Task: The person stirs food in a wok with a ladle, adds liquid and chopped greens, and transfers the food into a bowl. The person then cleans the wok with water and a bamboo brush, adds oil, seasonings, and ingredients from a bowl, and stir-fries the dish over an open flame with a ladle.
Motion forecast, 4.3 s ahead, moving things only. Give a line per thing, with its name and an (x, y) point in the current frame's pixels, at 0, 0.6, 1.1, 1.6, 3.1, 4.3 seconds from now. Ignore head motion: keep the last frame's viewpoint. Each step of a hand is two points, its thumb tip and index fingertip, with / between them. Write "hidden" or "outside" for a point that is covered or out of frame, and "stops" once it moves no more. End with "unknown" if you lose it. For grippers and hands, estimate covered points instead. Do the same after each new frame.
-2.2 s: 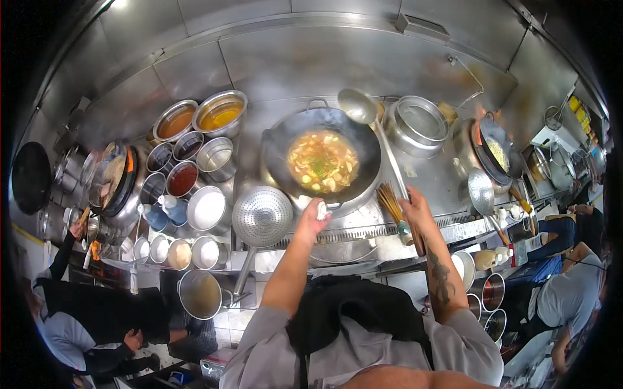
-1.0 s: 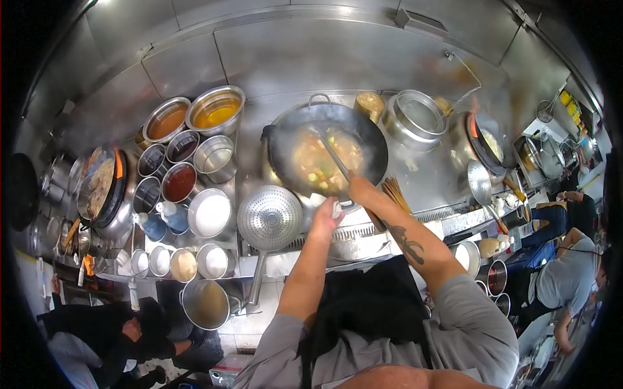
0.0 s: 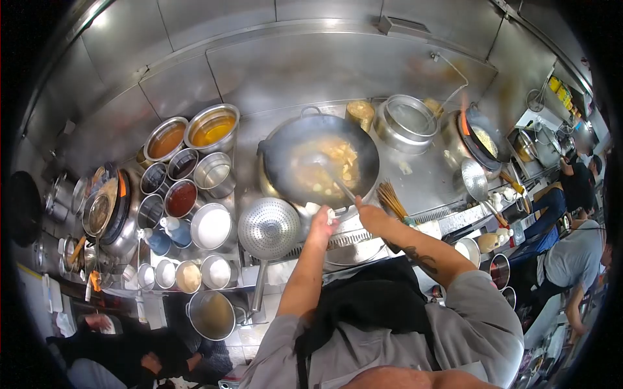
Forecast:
long metal ladle with wooden handle: (343, 188) (391, 204) (374, 184) (367, 202) (348, 193) (362, 205)
right hand: (367, 215)/(362, 198) (424, 232)/(418, 211) (398, 210)/(392, 195) (397, 228)/(389, 212) (381, 214)/(372, 200) (393, 228)/(384, 216)

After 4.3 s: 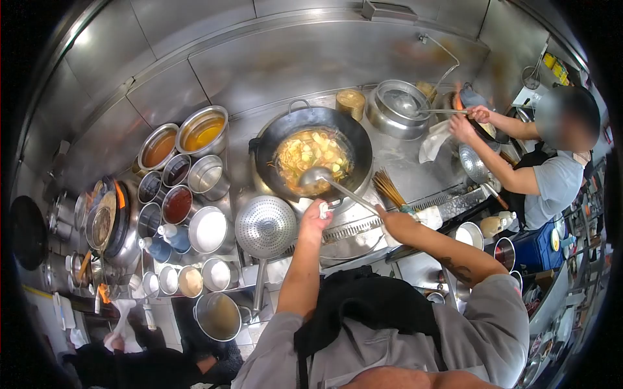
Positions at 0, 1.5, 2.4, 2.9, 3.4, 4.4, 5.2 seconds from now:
black wok: (312, 156) (337, 215) (475, 355) outside outside stops
long metal ladle with wooden handle: (354, 197) (389, 265) outside outside outside outside outside
folded white cloth: (315, 207) (292, 282) (410, 345) (412, 362) (406, 370) (409, 373) (413, 371)
left hand: (323, 199)/(322, 200) (303, 278)/(304, 280) (412, 351)/(409, 354) (411, 369)/(408, 371) (404, 377)/(402, 376) (406, 382)/(405, 380) (409, 378)/(408, 378)
right hand: (388, 219)/(379, 207) (392, 319)/(397, 312) outside outside outside outside outside

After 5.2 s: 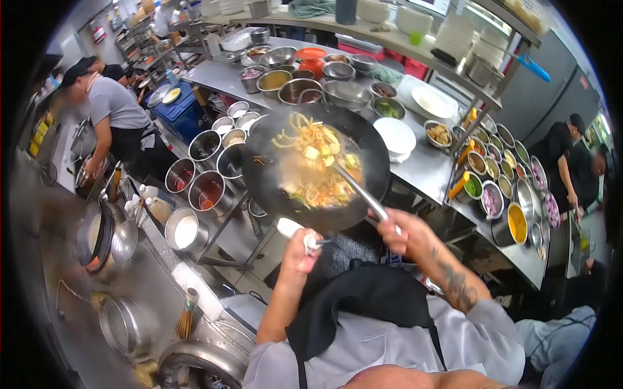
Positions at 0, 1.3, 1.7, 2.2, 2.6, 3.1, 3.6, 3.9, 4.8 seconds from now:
black wok: (315, 167) (334, 134) (333, 134) (329, 148) (326, 156) (328, 157) (333, 157) (335, 158) (330, 162)
long metal ladle with wooden handle: (356, 188) (461, 118) (452, 139) (436, 150) (439, 152) (439, 155) (438, 161) (408, 151) (380, 176)
folded white cloth: (299, 234) (325, 199) (327, 201) (316, 220) (310, 229) (309, 228) (314, 224) stops
left hand: (309, 231)/(309, 233) (332, 192)/(332, 193) (332, 195)/(334, 196) (324, 214)/(324, 215) (318, 223)/(319, 224) (317, 222)/(318, 223) (322, 220)/(322, 221) stops
right hand: (387, 219)/(373, 214) (482, 128)/(469, 124) (466, 145)/(458, 145) (445, 165)/(446, 165) (448, 177)/(449, 157) (446, 187)/(449, 171) (441, 184)/(437, 177) (426, 184)/(421, 174) (411, 212)/(406, 194)

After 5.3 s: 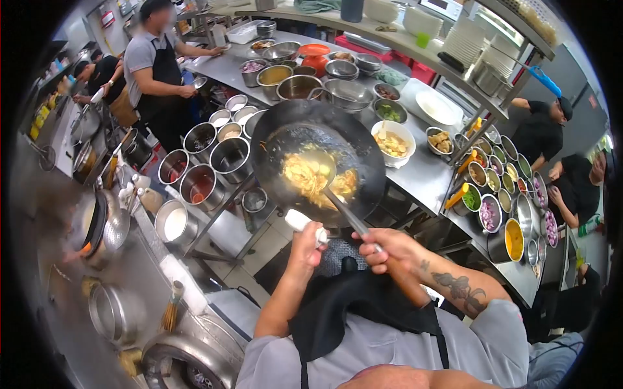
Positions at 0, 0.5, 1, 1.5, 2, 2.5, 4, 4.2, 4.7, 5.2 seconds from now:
black wok: (317, 163) (330, 162) (333, 146) (324, 152) (319, 158) (320, 152) (366, 95) (368, 92) (363, 89) (362, 88)
long metal ladle with wooden handle: (349, 214) (392, 196) (459, 148) (448, 157) (438, 166) (432, 169) (412, 113) (407, 129) (460, 143) (442, 115)
folded white cloth: (308, 227) (309, 230) (312, 215) (303, 225) (297, 233) (295, 227) (349, 149) (349, 143) (342, 136) (342, 138)
left hand: (318, 224)/(318, 225) (319, 226)/(318, 227) (321, 209)/(321, 211) (311, 219)/(312, 221) (306, 227)/(306, 227) (305, 221)/(306, 222) (358, 145)/(357, 146) (358, 138)/(358, 140) (352, 133)/(350, 132) (353, 135)/(351, 136)
right hand: (370, 235)/(360, 236) (416, 207)/(402, 209) (481, 161)/(466, 157) (460, 166)/(451, 164) (441, 183)/(439, 179) (443, 198)/(444, 181) (438, 148)/(432, 133) (438, 162)/(431, 147) (490, 169)/(480, 151) (468, 142)/(460, 125)

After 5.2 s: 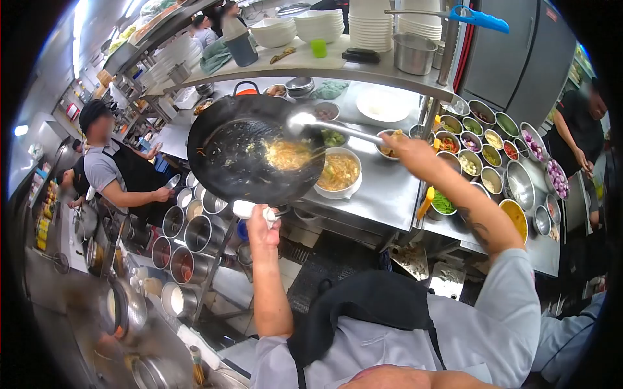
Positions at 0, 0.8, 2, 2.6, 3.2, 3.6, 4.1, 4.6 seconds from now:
black wok: (256, 151) (253, 151) (256, 155) (242, 192) (170, 337) outside outside outside
long metal ladle with wooden handle: (358, 135) (389, 159) (395, 156) (303, 176) (193, 329) (181, 374) (152, 373) outside
folded white cloth: (254, 212) (252, 209) (250, 213) (245, 271) (207, 383) outside outside outside
left hand: (263, 204)/(263, 205) (260, 201)/(261, 202) (259, 206)/(259, 207) (237, 258)/(240, 263) (197, 378)/(201, 377) outside outside outside
right hand: (402, 152)/(385, 136) (443, 177)/(421, 159) (452, 176)/(429, 156) (371, 190)/(350, 173) (231, 323)/(211, 318) (204, 367)/(202, 368) (163, 361)/(164, 365) outside

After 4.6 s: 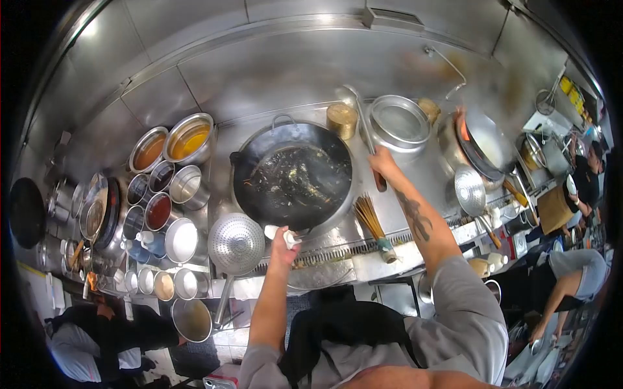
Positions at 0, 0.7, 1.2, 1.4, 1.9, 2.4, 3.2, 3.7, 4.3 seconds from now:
long metal ladle with wooden handle: (367, 136) (352, 115) (407, 122) (428, 137) (414, 142) (417, 147) (389, 189) (423, 157) (416, 138)
folded white cloth: (281, 235) (247, 301) (262, 279) (262, 278) (265, 279) hidden hidden hidden hidden
left hand: (285, 226)/(288, 229) (255, 303)/(247, 297) (268, 286)/(251, 275) (267, 286)/(248, 273) (273, 290)/(250, 272) (300, 195)/(291, 183) (331, 160)/(333, 163) (300, 201)/(298, 200) (311, 225)/(306, 227)
right hand: (370, 157)/(370, 157) (358, 129)/(358, 133) (408, 152)/(409, 152) (428, 161)/(429, 161) (417, 152)/(418, 156) (437, 161)/(425, 161) (398, 246)/(400, 227) (425, 185)/(426, 183) (424, 141)/(425, 142)

